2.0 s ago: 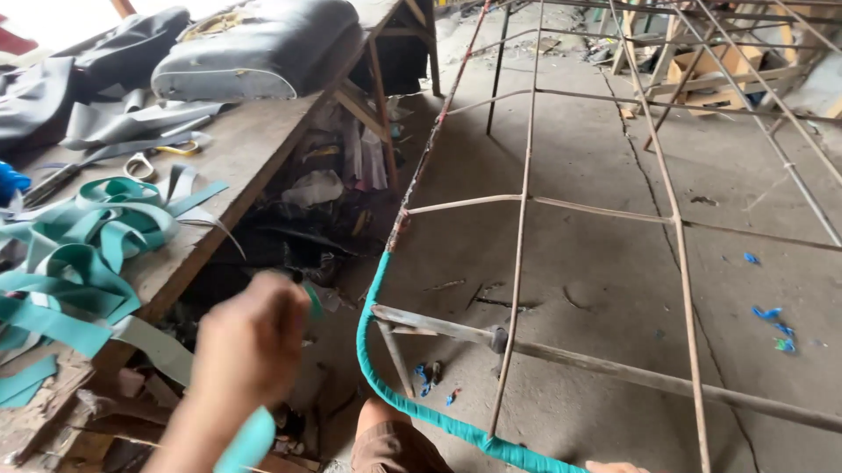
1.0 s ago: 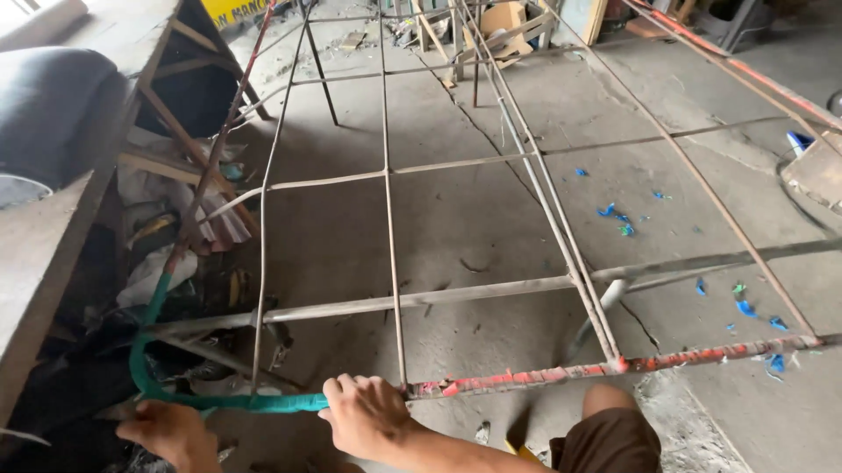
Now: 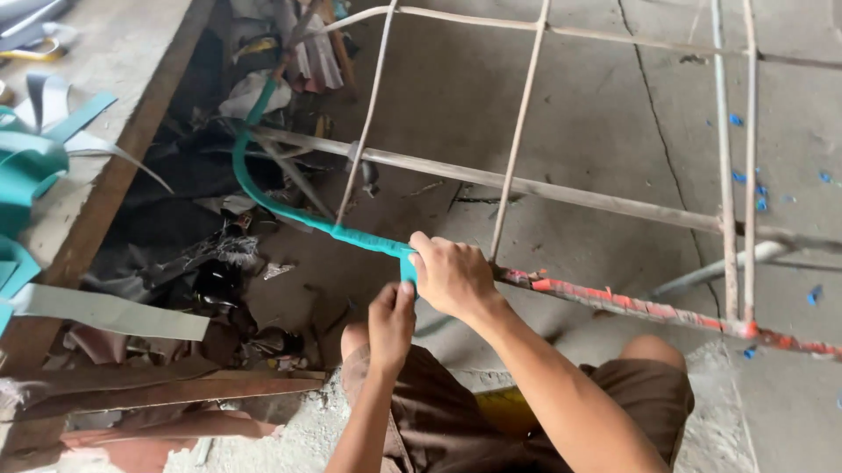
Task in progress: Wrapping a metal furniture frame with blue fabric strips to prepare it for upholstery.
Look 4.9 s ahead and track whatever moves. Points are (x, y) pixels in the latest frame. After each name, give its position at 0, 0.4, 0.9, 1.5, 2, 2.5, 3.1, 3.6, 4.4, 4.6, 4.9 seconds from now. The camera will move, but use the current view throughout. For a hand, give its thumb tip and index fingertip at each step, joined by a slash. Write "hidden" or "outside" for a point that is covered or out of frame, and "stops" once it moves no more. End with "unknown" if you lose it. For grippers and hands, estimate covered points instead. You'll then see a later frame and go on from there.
teal fabric strip: (408, 271) (415, 228) (405, 292) (371, 301) (408, 290) (427, 211) (417, 302) (426, 328) (461, 232) (465, 210) (448, 319)
left hand: (408, 284)/(418, 298) (425, 229)/(426, 217) (383, 257)/(383, 264) (377, 302)/(407, 343) (414, 313)/(410, 346) (448, 224)/(446, 224) (419, 282)/(435, 297) (413, 339)/(440, 362) (482, 194)/(476, 203) (456, 231)/(454, 225) (433, 269)/(463, 287)
right hand: (417, 258)/(415, 256) (411, 254)/(412, 255) (420, 259)/(415, 252) (415, 266)/(418, 273) (427, 259)/(421, 243) (455, 233)/(462, 228) (439, 372)/(430, 365) (417, 273)/(453, 267) (462, 245)/(465, 210) (448, 272)/(461, 250) (469, 371)/(464, 371)

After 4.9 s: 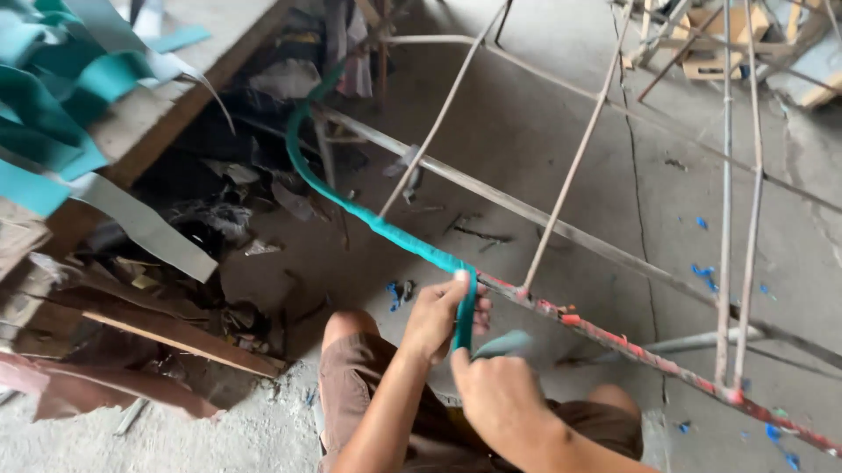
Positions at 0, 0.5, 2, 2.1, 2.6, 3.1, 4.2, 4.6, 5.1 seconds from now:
teal fabric strip: (464, 319) (457, 305) (473, 263) (478, 260) (503, 259) (465, 293) (486, 255) (479, 254) (478, 284)
left hand: (465, 269)/(485, 293) (448, 307)/(469, 333) (501, 262)/(489, 267) (505, 262)/(497, 267) (435, 264)/(467, 292) (465, 289)/(475, 310) (503, 265)/(494, 246) (465, 269)/(462, 262) (477, 293)/(484, 319)
right hand: (473, 374)/(468, 373) (461, 269)/(474, 263) (490, 259)/(479, 238) (496, 262)/(493, 253) (485, 298)/(484, 304) (516, 292)/(521, 255) (489, 284)/(479, 273) (499, 282)/(485, 265) (496, 280)/(480, 261)

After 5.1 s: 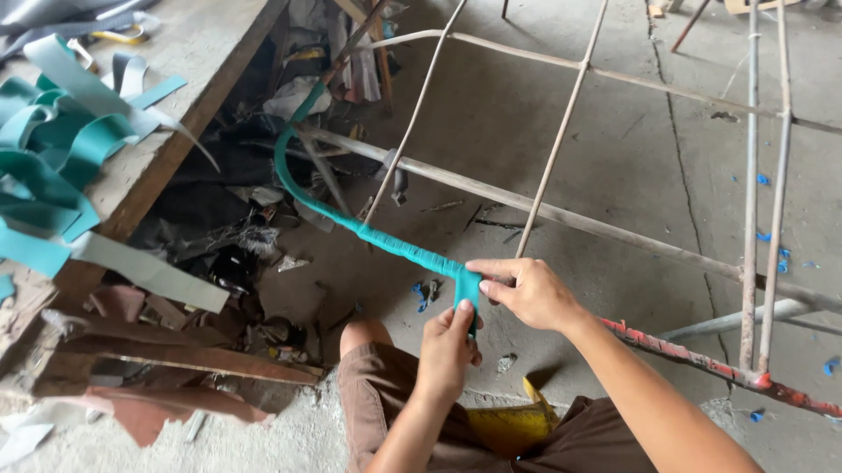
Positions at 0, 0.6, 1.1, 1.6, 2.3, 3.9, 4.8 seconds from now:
teal fabric strip: (467, 292) (485, 319) (496, 266) (492, 260) (496, 295) (492, 288) (485, 278)
left hand: (466, 301)/(477, 327) (484, 343)/(494, 373) (496, 256)/(502, 263) (490, 268)/(478, 274) (492, 287)/(497, 310) (488, 291)/(491, 300) outside
right hand: (484, 286)/(468, 267) (501, 293)/(500, 292) (510, 277)/(527, 258) (496, 276)/(545, 215) (507, 301)/(494, 298) (499, 300)/(507, 279) (509, 285)/(504, 281)

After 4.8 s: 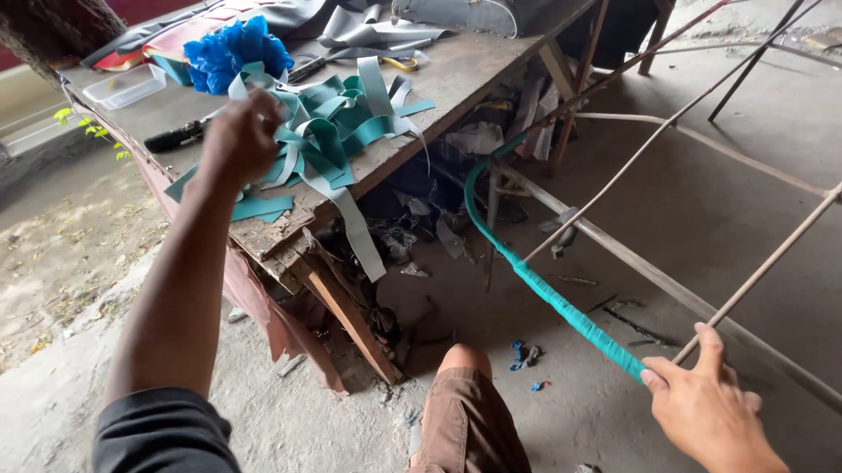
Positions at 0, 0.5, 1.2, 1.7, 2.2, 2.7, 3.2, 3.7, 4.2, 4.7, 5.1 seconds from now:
teal fabric strip: (245, 87) (346, 179) (540, 353) (472, 442) (511, 410) (680, 252) (591, 381) (614, 370) (620, 377) (608, 372) (640, 341)
right hand: (648, 375)/(640, 371) (644, 370)/(642, 384) (645, 375)/(643, 370) (643, 365)/(644, 374) (635, 371)/(638, 370) (637, 381)/(655, 349) (639, 385)/(631, 350) (640, 386)/(635, 354) (640, 368)/(638, 359) (637, 367)/(655, 366) (647, 375)/(680, 362)

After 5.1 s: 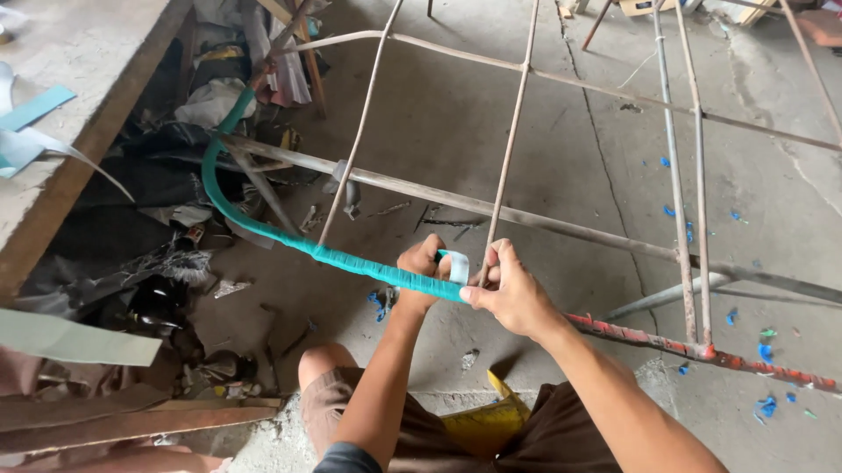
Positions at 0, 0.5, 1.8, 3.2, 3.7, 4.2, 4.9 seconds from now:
teal fabric strip: (454, 264) (475, 315) (450, 319) (451, 266) (491, 392) (462, 357) (458, 322)
left hand: (454, 252)/(441, 257) (452, 272)/(433, 261) (443, 284)/(435, 273) (440, 270)/(439, 288) (482, 334)/(496, 349) (456, 371)/(483, 402) (473, 282)/(472, 299)
right hand: (471, 295)/(488, 268) (471, 296)/(487, 272) (467, 296)/(452, 288) (485, 304)/(487, 311) outside/(507, 463) (529, 471)/(523, 425) (480, 288)/(447, 275)

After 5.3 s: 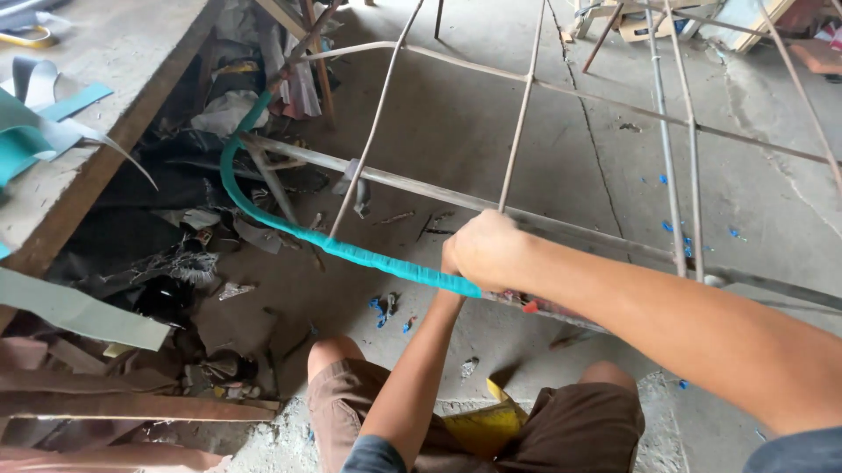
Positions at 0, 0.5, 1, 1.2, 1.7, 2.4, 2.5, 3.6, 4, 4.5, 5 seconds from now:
teal fabric strip: (467, 285) (487, 353) (470, 338) (477, 366) (512, 251) (459, 344) (451, 376) (517, 248) (525, 345) (501, 350) (496, 320)
left hand: (483, 248)/(476, 237) (459, 317)/(488, 333) (478, 357)/(492, 378) (476, 383)/(506, 416) (525, 254)/(517, 267) (453, 289)/(494, 310) (466, 296)/(497, 319) (510, 245)/(502, 246) (476, 315)/(496, 328) (492, 317)/(501, 335) (491, 321)/(501, 342)
right hand: (467, 263)/(465, 264) (510, 439)/(510, 430) (509, 410)/(481, 377) (483, 269)/(484, 293) (482, 273)/(480, 301) (450, 402)/(464, 421) (443, 447)/(457, 463) (492, 258)/(493, 271) (487, 364)/(486, 344) (536, 332)/(542, 264) (528, 303)/(522, 297)

